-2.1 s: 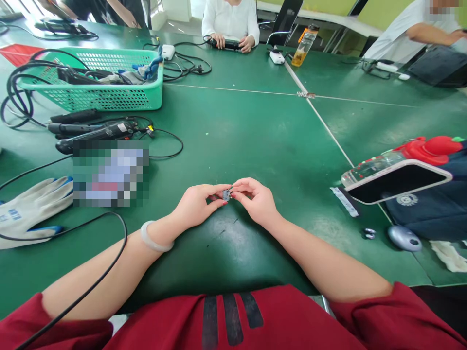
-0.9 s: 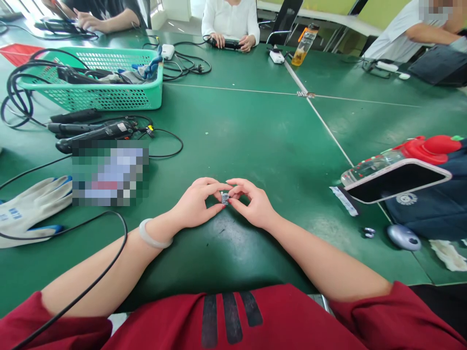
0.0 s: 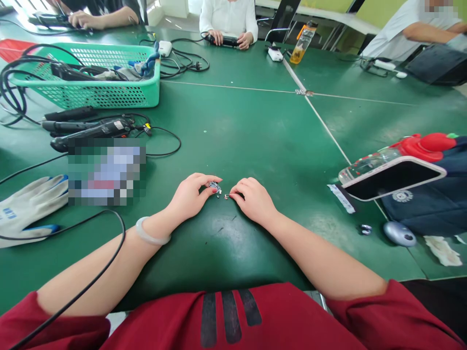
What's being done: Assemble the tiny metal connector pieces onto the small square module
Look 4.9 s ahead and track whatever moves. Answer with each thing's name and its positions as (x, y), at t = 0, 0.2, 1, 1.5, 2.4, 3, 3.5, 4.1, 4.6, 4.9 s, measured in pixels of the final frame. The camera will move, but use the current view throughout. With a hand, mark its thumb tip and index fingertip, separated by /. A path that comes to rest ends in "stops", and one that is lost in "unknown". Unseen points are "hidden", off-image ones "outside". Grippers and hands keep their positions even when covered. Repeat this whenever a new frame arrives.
small square module: (215, 186) (216, 188) (218, 195) (215, 190) (218, 198) (219, 197) (215, 188) (219, 195) (220, 198) (220, 199)
left hand: (215, 188)/(220, 181) (216, 190)/(220, 183) (220, 201)/(220, 193) (216, 195)/(216, 188) (223, 204)/(221, 195) (222, 202)/(221, 194) (217, 194)/(214, 187) (222, 203)/(219, 194) (224, 206)/(219, 197) (225, 208)/(219, 198)
right hand: (231, 194)/(231, 197) (236, 189)/(236, 193) (228, 195)/(226, 199) (227, 195)/(223, 192) (225, 196)/(221, 196) (227, 195)/(224, 195) (222, 201)/(222, 202) (224, 197)/(228, 198) (225, 202)/(230, 207) (225, 204)/(229, 208)

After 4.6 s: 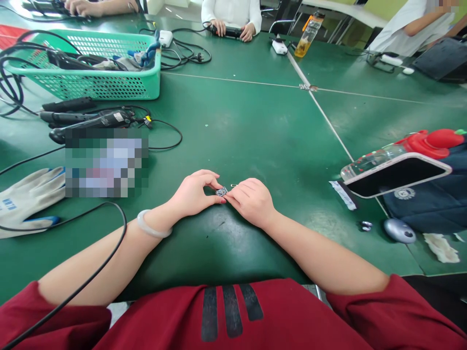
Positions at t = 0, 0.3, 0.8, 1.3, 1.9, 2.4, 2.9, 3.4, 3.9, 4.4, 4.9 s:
small square module: (221, 193) (222, 194) (222, 194) (220, 186) (221, 188) (221, 189) (222, 192) (221, 193) (222, 188) (216, 183) hidden
tiny silver metal connector: (233, 186) (233, 186) (233, 186) (233, 186) (235, 187) (237, 189) (232, 188) (224, 191) hidden hidden hidden
left hand: (226, 200)/(220, 191) (226, 203)/(220, 192) (226, 204)/(221, 193) (225, 196)/(219, 187) (226, 196)/(221, 187) (225, 196)/(222, 187) (227, 199)/(223, 190) (226, 199)/(222, 191) (226, 192)/(227, 183) (219, 184)/(223, 177) (158, 165)/(164, 164)
right hand: (226, 196)/(231, 201) (227, 198)/(230, 203) (228, 199)/(230, 202) (234, 184)/(234, 176) (242, 189)/(233, 194) (241, 186)/(238, 186) (235, 185)/(237, 190) (226, 191)/(228, 193) (224, 192)/(228, 190) (222, 195)/(228, 191) (237, 186)/(236, 186)

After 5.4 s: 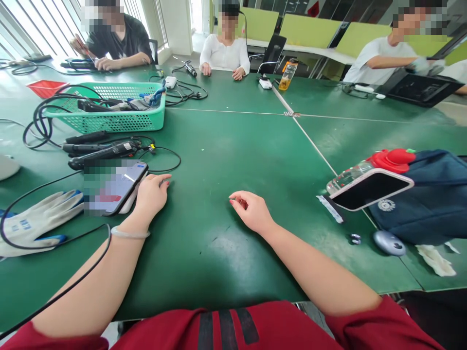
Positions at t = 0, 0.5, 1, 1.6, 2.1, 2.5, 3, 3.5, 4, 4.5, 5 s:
left hand: (167, 181)/(170, 176) (209, 195)/(213, 189) (210, 199)/(216, 200) (211, 200)/(218, 196) (217, 208)/(222, 195) (218, 209)/(225, 199) (217, 211)/(224, 200) (213, 204)/(215, 197) (213, 205)/(215, 198) (215, 207)/(217, 199) (220, 217)/(217, 208)
right hand: (232, 202)/(229, 201) (227, 209)/(223, 206) (221, 206)/(217, 201) (224, 201)/(224, 201) (220, 203)/(220, 205) (221, 204)/(221, 207) (219, 208)/(221, 208) (220, 212)/(217, 209) (223, 209)/(222, 213) (223, 206)/(225, 209) (221, 211)/(218, 212)

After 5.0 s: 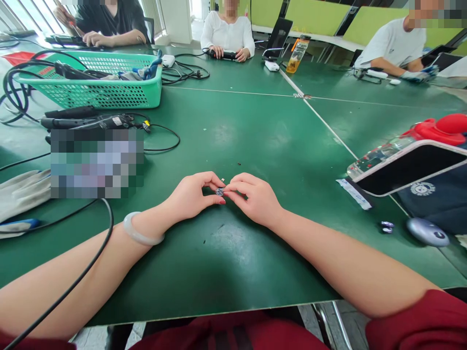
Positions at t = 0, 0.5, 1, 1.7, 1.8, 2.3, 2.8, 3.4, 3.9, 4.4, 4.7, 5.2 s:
small square module: (220, 193) (215, 180) (219, 186) (219, 191) (220, 193) (221, 193) (222, 190) (215, 182) (217, 181) (221, 189) (220, 184) (216, 180)
left hand: (225, 200)/(222, 189) (218, 186)/(215, 179) (222, 190)/(222, 185) (225, 200)/(220, 189) (227, 202)/(222, 191) (228, 202)/(222, 191) (226, 198)/(221, 187) (219, 187)/(215, 179) (221, 189)/(216, 181) (226, 196)/(219, 187) (226, 194)/(218, 184) (222, 186)/(215, 179)
right hand: (227, 191)/(223, 193) (233, 179)/(236, 165) (239, 178)/(236, 170) (229, 189)/(224, 174) (228, 189)/(222, 175) (227, 189)/(218, 177) (231, 185)/(227, 171) (218, 207)/(218, 203) (227, 189)/(224, 191) (228, 189)/(224, 187) (228, 189)/(227, 186) (219, 212)/(216, 205)

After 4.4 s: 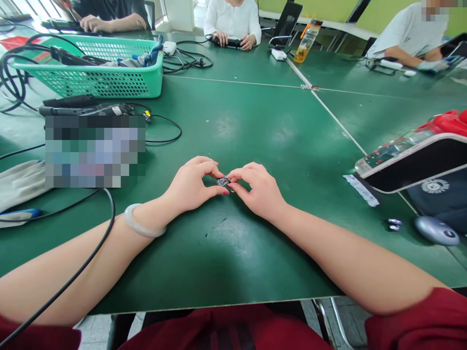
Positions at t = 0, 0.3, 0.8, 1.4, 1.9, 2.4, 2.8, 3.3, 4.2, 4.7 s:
small square module: (223, 182) (223, 177) (219, 173) (223, 181) (223, 182) (223, 180) (224, 180) (224, 183) stops
tiny silver metal connector: (232, 191) (232, 191) (232, 191) (232, 191) (232, 191) (234, 187) (235, 184) (236, 181) (228, 184) hidden
tiny black connector piece: (219, 193) (219, 193) (219, 193) (231, 180) hidden hidden hidden hidden hidden hidden
left hand: (228, 190)/(221, 180) (229, 187)/(220, 177) (224, 179)/(217, 171) (229, 191)/(220, 181) (228, 193)/(221, 183) (229, 187)/(222, 177) (229, 189)/(222, 180) (230, 191)/(223, 181) stops
right hand: (230, 183)/(226, 180) (230, 182)/(229, 179) (221, 205)/(218, 198) (232, 180)/(232, 184) (232, 185)/(229, 187) (228, 193)/(231, 189) (240, 184)/(234, 181) (237, 179)/(236, 174) (234, 182)/(233, 188) (231, 183)/(229, 183)

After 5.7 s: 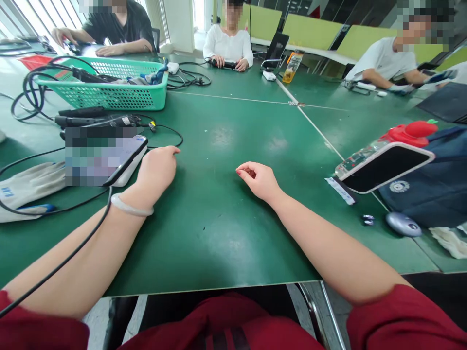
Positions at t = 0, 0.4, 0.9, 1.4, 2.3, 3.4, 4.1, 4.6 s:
left hand: (173, 159)/(180, 153) (162, 158)/(162, 157) (164, 158)/(162, 150) (177, 161)/(177, 160) (222, 189)/(228, 186) (226, 187)/(229, 175) (224, 187)/(233, 174) (227, 189)/(233, 172)
right hand: (237, 171)/(236, 174) (238, 173)/(236, 175) (238, 175)/(236, 177) (236, 177)/(234, 179) (230, 190)/(230, 191) (228, 182)/(229, 190) (227, 180)/(230, 189) (228, 178)/(229, 185)

